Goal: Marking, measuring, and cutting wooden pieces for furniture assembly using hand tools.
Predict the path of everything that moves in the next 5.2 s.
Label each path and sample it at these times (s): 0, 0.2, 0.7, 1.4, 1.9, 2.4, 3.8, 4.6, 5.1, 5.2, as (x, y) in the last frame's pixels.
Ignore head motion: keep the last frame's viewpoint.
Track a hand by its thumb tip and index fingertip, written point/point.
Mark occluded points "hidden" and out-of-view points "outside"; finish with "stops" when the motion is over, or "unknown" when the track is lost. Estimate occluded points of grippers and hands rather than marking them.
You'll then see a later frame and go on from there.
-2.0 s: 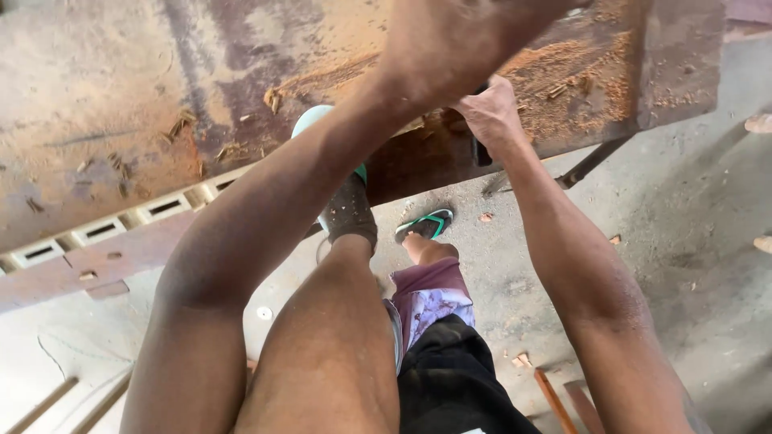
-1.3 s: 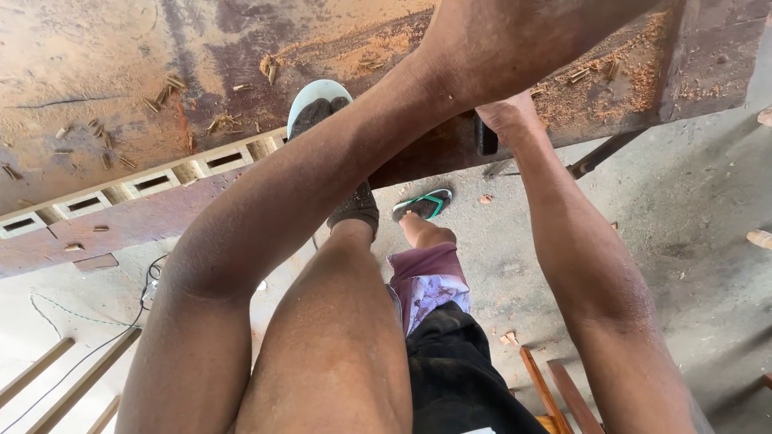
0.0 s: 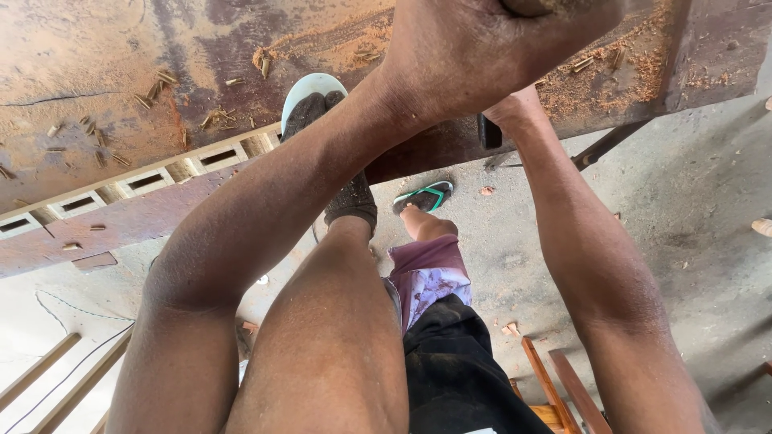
wood-handled chisel: (537, 7) (524, 4) (500, 28) (462, 65) (404, 101) (394, 15) outside (411, 50) (448, 87) (475, 80)
black claw hammer: (490, 133) (490, 133) (554, 66) outside outside hidden outside (671, 139) (644, 215) (672, 195)
left hand: (593, 6)/(548, 23) (564, 5)/(536, 21) unknown
right hand: (448, 73)/(450, 50) (447, 73)/(447, 50) (516, 57)/(525, 61) (704, 192)/(737, 190) (667, 250)/(702, 256) (684, 291)/(702, 282) outside (621, 210)/(631, 231) (661, 274)/(701, 240) (650, 271)/(694, 251)

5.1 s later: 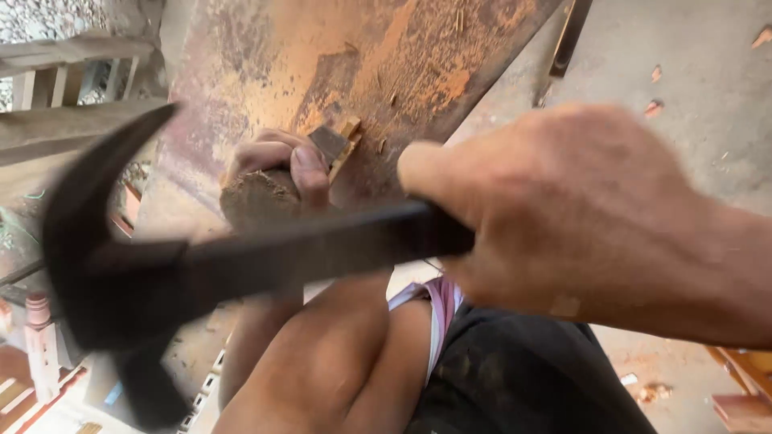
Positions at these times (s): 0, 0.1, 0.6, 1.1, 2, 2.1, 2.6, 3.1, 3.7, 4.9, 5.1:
wood-handled chisel: (265, 195) (288, 172) (348, 51) (365, 66) (365, 66) (365, 66) (365, 66) (365, 66) (365, 66) hidden hidden
black claw hammer: (265, 259) (315, 217) (459, 8) outside (463, 16) (466, 16) (467, 17) (449, 50) stops
long mortised wooden rail: (215, 374) (215, 374) (215, 374) (215, 374) (223, 305) (222, 311) (217, 319) (224, 317) (210, 342) (224, 319) (224, 319)
left hand: (322, 156)/(304, 164) (339, 170)/(321, 169) (420, 101)/(431, 69) (349, 165)/(329, 140) (261, 208)/(266, 243) (257, 206)/(266, 241) (262, 207)/(274, 241) (269, 206)/(269, 216) (284, 245)/(272, 251) unknown
right hand: (470, 219)/(470, 178) (446, 227)/(465, 192) (471, 67)/(500, 61) (494, 33)/(521, 29) (461, 74)/(489, 70) (467, 73)/(494, 68) (468, 67)/(492, 64) (455, 95)/(481, 28) (369, 153)/(333, 150) (507, 79)/(535, 54) (508, 79)/(537, 54)

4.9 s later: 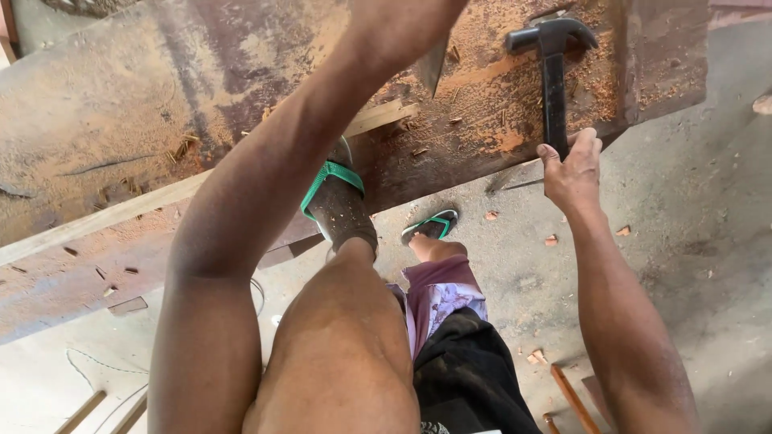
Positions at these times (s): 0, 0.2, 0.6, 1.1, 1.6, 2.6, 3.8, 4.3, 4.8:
wood-handled chisel: hidden hidden hidden (461, 58) (381, 58) (381, 152) (470, 84) (443, 95) (443, 95)
black claw hammer: (554, 90) (554, 90) (554, 90) (552, 96) outside (528, 196) (559, 119) (536, 140) (536, 140)
long mortised wooden rail: (139, 205) (139, 205) (139, 205) (139, 205) (139, 205) (139, 205) (139, 205) (89, 237) (133, 206)
right hand: (541, 149)/(570, 144) (541, 149)/(571, 145) (541, 148)/(570, 144) (549, 155)/(560, 157) (663, 229)/(673, 226) (582, 293)/(618, 287) (534, 163)/(547, 175) (403, 138)/(388, 86) (362, 126)/(348, 103)

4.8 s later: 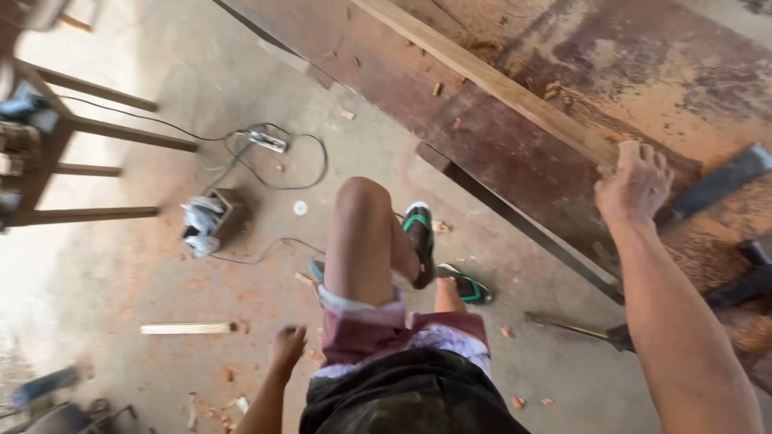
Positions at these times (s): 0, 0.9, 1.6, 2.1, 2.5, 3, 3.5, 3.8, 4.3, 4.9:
long mortised wooden rail: (440, 46) (287, 17) (347, 46) (472, 162) (546, 218) (529, 225) (545, 204) (545, 204) (579, 192) (585, 168)
wooden frame saw: (567, 325) (567, 325) (567, 325) (567, 325) (567, 325) (567, 325) (724, 398) (742, 417) outside outside
left hand: (306, 328)/(304, 337) outside (352, 104)/(363, 118) (502, 185)/(488, 188) (730, 59)/(742, 45) (666, 66)/(688, 52) (474, 230)/(475, 220) (381, 325)/(381, 319) (676, 135)/(638, 123) (691, 104)/(666, 108)
right hand: (608, 170)/(625, 149) (542, 308)/(548, 257) (375, 225)/(435, 195) (429, 289)/(474, 298) (446, 321)/(470, 333) (442, 311)/(464, 316) (678, 364)/(672, 368) (651, 405)/(640, 411) unknown

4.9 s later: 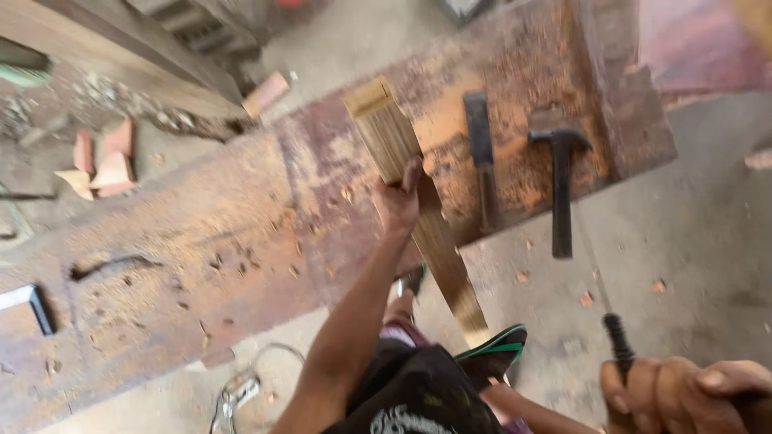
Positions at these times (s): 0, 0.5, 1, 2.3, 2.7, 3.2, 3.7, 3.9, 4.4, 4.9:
long mortised wooden rail: (422, 217) (419, 204) (413, 198) (412, 208) (413, 204) (411, 203) (386, 160) (385, 155) (421, 212) (421, 220)
wooden frame saw: (620, 344) (633, 66) (649, 105) (637, 173) (659, 160) (632, 193) (574, 81) (581, 74) (660, 124) (626, 100)
left hand: (417, 164)/(410, 165) (358, 118)/(347, 118) (370, 90)/(368, 102) (373, 93)/(352, 96) (373, 94)/(363, 99) (369, 93)/(361, 98) (372, 94)/(364, 100) (361, 103)/(345, 102) (422, 140)/(380, 133) (416, 136)/(374, 135)
right hand: (690, 377)/(692, 408) (585, 297)/(592, 309) (569, 268)/(577, 268) (570, 420)/(588, 422) (581, 319)/(586, 321) (560, 395)/(540, 374) (472, 174)/(480, 168) (476, 177)/(484, 172) (565, 295)/(568, 299) (538, 245)/(544, 264)

